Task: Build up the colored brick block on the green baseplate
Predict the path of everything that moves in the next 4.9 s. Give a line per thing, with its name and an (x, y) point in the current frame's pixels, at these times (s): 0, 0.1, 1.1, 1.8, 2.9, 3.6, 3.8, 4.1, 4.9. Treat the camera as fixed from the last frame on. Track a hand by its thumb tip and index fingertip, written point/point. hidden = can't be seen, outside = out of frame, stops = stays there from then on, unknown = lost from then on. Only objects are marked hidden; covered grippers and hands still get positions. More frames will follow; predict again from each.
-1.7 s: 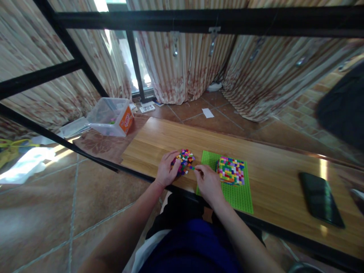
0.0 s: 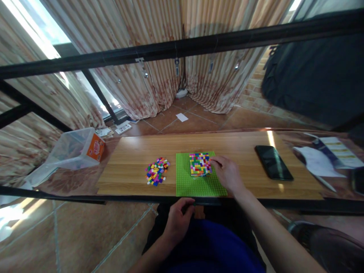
small teal toy brick: hidden hidden (197, 215) (190, 189) (209, 161) (208, 158) hidden hidden hidden
left hand: (193, 207)/(195, 203) (193, 212)/(196, 208) (195, 218)/(199, 213) (191, 193)/(190, 184) (190, 193)/(191, 189) (204, 181)/(203, 165) (209, 179)/(207, 161) (212, 179)/(207, 160) (198, 187)/(201, 180)
right hand: (212, 161)/(208, 162) (212, 160)/(208, 161) (210, 159)/(207, 161) (195, 184)/(191, 182) (209, 162)/(207, 163) (209, 158)/(207, 160) (208, 159)/(206, 161) (209, 161)/(204, 162) (228, 164)/(225, 162)

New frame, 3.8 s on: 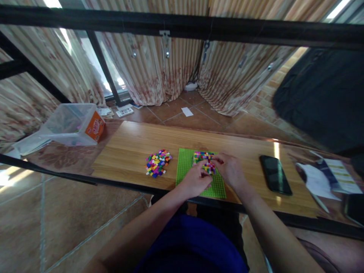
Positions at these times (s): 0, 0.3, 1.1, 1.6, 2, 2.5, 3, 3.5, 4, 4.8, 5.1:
small blue-purple toy brick: hidden hidden hidden hidden hidden hidden hidden hidden hidden (193, 182) (212, 162)
left hand: (211, 181)/(211, 161) (214, 180)/(211, 160) (199, 186)/(202, 180) (189, 193)/(189, 190) (189, 194)/(188, 190) (189, 195)/(189, 192) (188, 195)/(189, 192) (188, 195)/(190, 191) (194, 188)/(193, 183) (190, 185)/(190, 178) (162, 182)/(164, 175)
right hand: (213, 159)/(210, 161) (213, 162)/(207, 162) (232, 168)/(227, 165) (216, 159)/(213, 158) (219, 158)/(214, 158) (215, 158)/(211, 158) (216, 156)/(212, 156) (213, 154)/(210, 155) (215, 155)/(212, 155) (197, 182)/(192, 182) (213, 164)/(210, 163)

